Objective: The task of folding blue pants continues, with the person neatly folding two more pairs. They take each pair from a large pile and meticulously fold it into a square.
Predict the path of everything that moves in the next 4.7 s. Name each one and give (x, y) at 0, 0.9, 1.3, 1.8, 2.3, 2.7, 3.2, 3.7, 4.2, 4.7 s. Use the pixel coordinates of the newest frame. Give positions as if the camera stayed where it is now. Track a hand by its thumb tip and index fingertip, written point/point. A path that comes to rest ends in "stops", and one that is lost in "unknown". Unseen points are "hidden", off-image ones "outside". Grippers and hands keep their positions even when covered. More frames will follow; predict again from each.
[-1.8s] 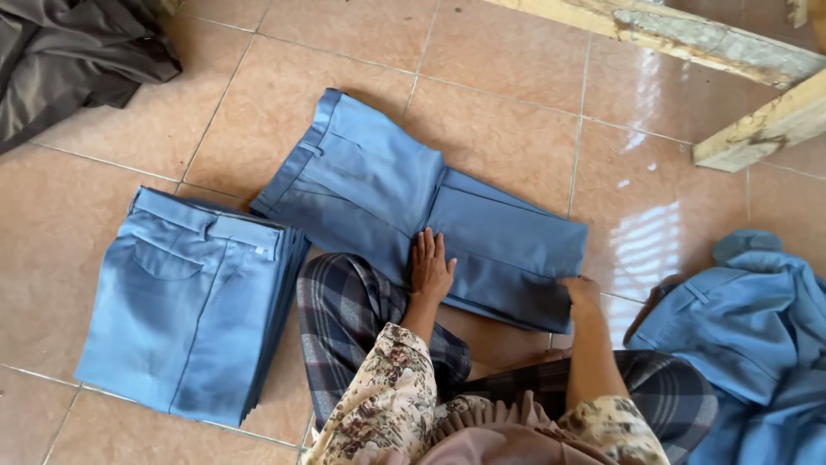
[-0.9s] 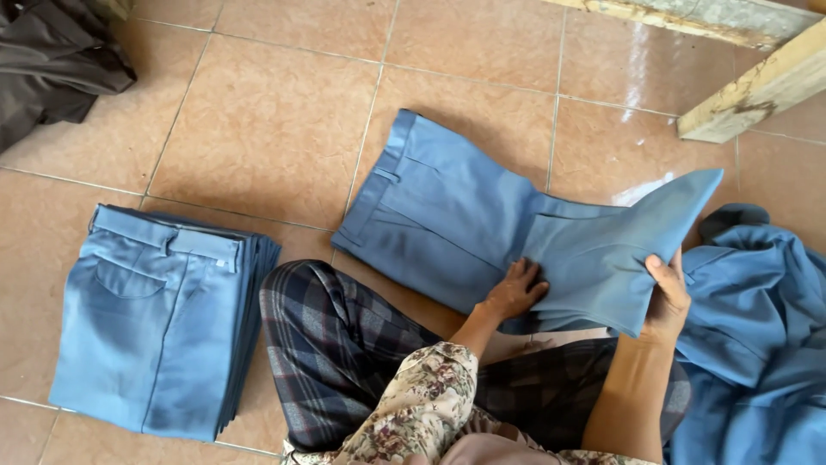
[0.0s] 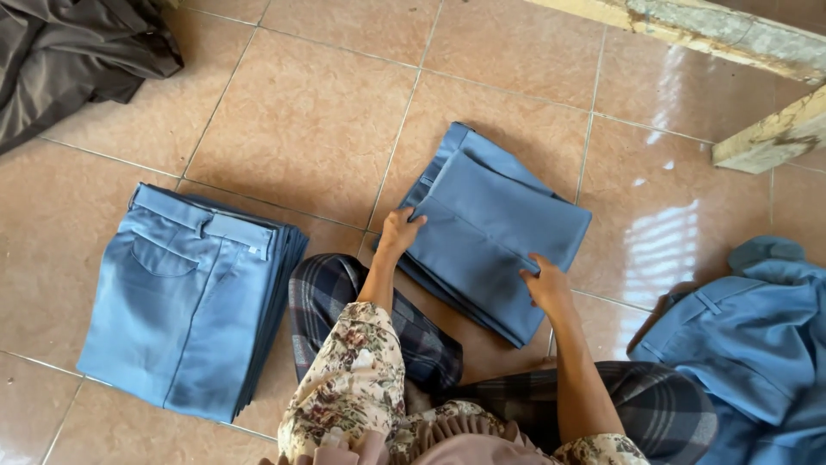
blue pants: (490, 235) (496, 229) (494, 225) (494, 225) (494, 225) (495, 230) (451, 232) (464, 194) (490, 201) (491, 199)
left hand: (425, 216)/(414, 208) (424, 235)/(414, 235) (470, 257)/(469, 225) (440, 241)/(423, 217) (441, 242)/(422, 215) (432, 253)/(406, 236) (419, 238)/(401, 244) (525, 165)/(499, 142) (434, 249)/(431, 260) (406, 226)/(401, 230)
right hand: (522, 268)/(528, 255) (530, 266)/(544, 249) (495, 254)/(510, 232) (536, 260)/(566, 251) (536, 261)/(560, 247) (483, 302)/(510, 266) (493, 310)/(485, 262) (488, 270)/(512, 267) (536, 278)/(557, 262) (528, 283)/(531, 288)

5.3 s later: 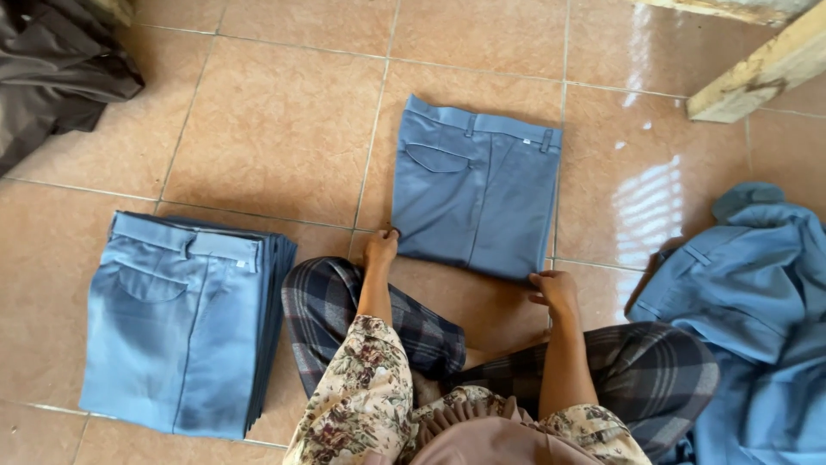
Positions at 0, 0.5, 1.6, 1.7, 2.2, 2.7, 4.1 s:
blue pants: (476, 191) (475, 194) (484, 200) (485, 205) (487, 208) (490, 206) (484, 201)
left hand: (397, 231)/(390, 233) (392, 247)/(389, 246) (403, 243)/(401, 257) (414, 254)/(411, 269) (419, 221)/(410, 227) (418, 186)/(405, 191) (448, 225)/(433, 201)
right hand: (532, 273)/(541, 274) (538, 275)/(545, 276) (561, 246)/(566, 244) (553, 240)/(559, 235) (452, 300)/(448, 283) (465, 294)/(447, 272) (561, 251)/(578, 243)

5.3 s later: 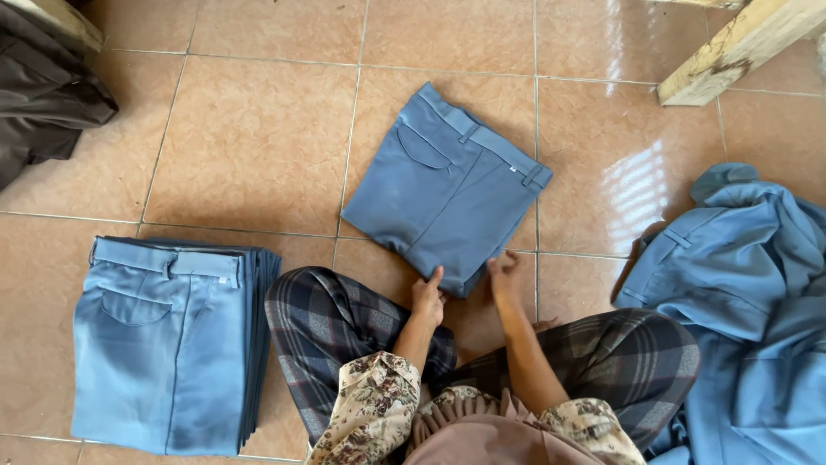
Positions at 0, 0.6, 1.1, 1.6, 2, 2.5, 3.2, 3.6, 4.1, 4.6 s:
blue pants: (445, 187) (444, 187) (446, 186) (446, 188) (448, 213) (467, 240) (160, 215) (180, 338) (179, 348) (153, 348)
left hand: (445, 262)/(432, 269) (452, 259)/(428, 265) (455, 258)/(434, 261) (465, 276)/(440, 268) (459, 297)/(440, 292) (434, 308)/(435, 302) (76, 411)/(45, 444) (213, 449)/(187, 443) (231, 452)/(205, 447) (179, 347)/(133, 339)
right hand: (488, 258)/(506, 254) (465, 256)/(482, 259) (468, 274)/(476, 275) (466, 274)/(469, 280) (504, 236)/(525, 242) (532, 216)/(551, 193) (195, 87)/(226, 76) (228, 281)/(244, 242) (239, 288)/(237, 250) (208, 310)/(184, 279)

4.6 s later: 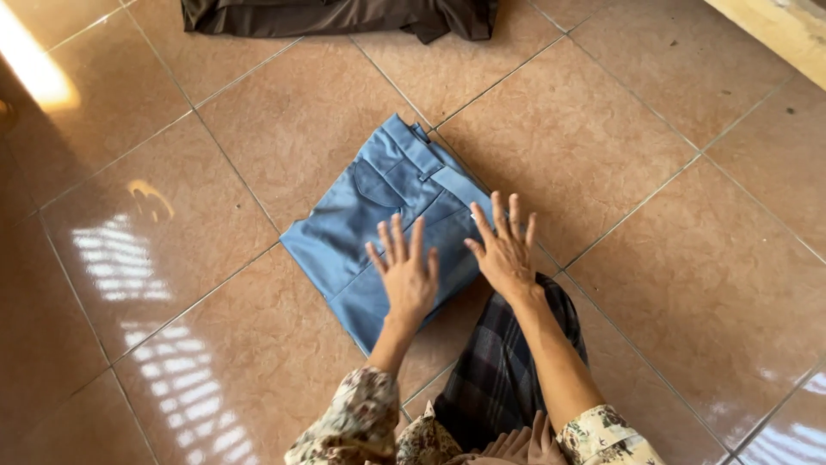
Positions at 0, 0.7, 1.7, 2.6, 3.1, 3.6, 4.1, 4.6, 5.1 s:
left hand: (433, 249)/(421, 218) (488, 234)/(476, 206) (749, 408)/(747, 373) outside outside outside (789, 432)/(783, 427) (701, 411)/(676, 378) (718, 392)/(684, 391)
right hand: (467, 239)/(473, 204) (496, 243)/(508, 209) (750, 416)/(792, 411) outside outside outside outside outside (674, 451)/(676, 447)

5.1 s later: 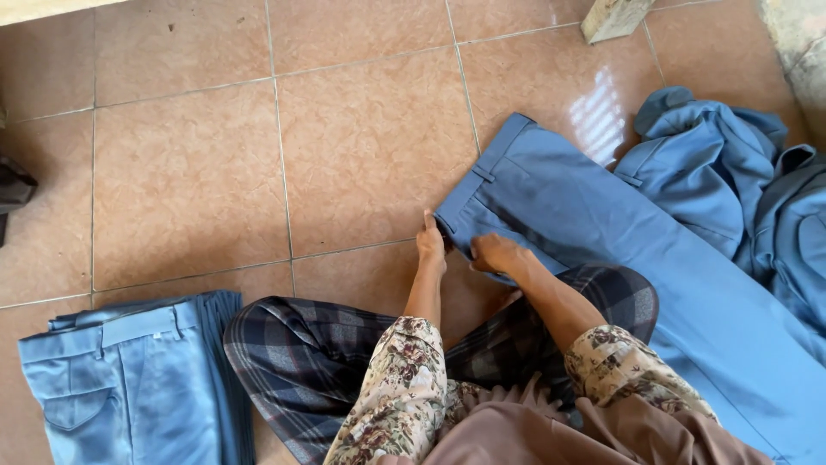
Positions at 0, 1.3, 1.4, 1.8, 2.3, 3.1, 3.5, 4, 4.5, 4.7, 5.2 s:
blue pants: (632, 245) (493, 223) (490, 223) (494, 217) (408, 211) (386, 211) (373, 211) (317, 202) (319, 205) (319, 198) (311, 200)
left hand: (429, 213)/(433, 226) (291, 235)/(290, 256) (302, 237)/(305, 264) (378, 229)/(372, 249) (284, 262)/(254, 234) (378, 242)/(373, 260) (345, 230)/(350, 239) (255, 225)/(265, 230) (301, 230)/(306, 252) (313, 224)/(309, 237) (268, 232)/(295, 226)
right hand: (472, 263)/(475, 256) (409, 276)/(383, 252) (406, 275)/(380, 252) (431, 280)/(412, 245) (421, 289)/(399, 254) (422, 264)/(411, 250) (424, 284)/(421, 251) (462, 208)/(455, 210) (438, 248)/(441, 242) (450, 224)/(450, 224) (478, 211)/(478, 197)

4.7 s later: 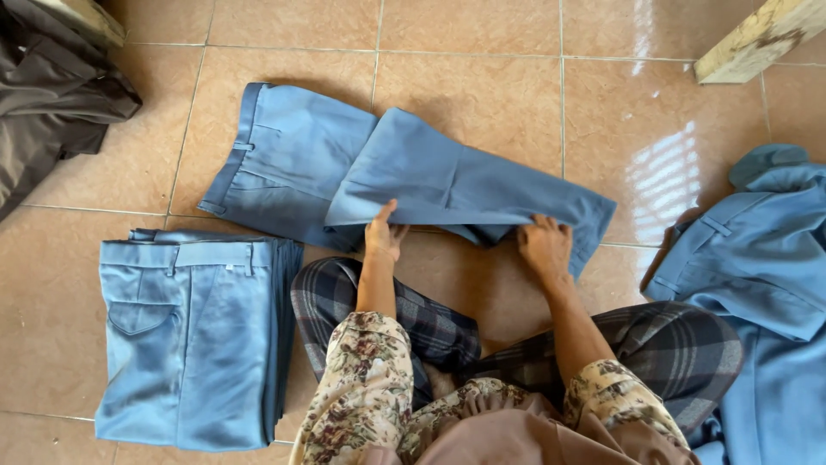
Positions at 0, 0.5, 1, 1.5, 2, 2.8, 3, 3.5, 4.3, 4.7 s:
blue pants: (400, 178) (394, 178) (391, 180) (387, 187) (376, 176) (383, 183) (385, 186) (392, 186) stops
left hand: (396, 201)/(382, 213) (352, 199)/(376, 199) (354, 196)/(377, 195) (360, 199)/(384, 196) (337, 176)/(343, 189) (332, 233)/(325, 246) (355, 229)/(333, 238) (397, 244)/(403, 240) (407, 229)/(411, 220) (497, 230)/(492, 206)
right hand: (525, 232)/(524, 232) (557, 226)/(560, 212) (570, 256)/(573, 246) (445, 279)/(451, 264) (506, 244)/(504, 223) (562, 258)/(539, 256) (563, 239)/(554, 230) (552, 236)/(568, 226) (537, 227)/(550, 205) (522, 242)/(537, 215)

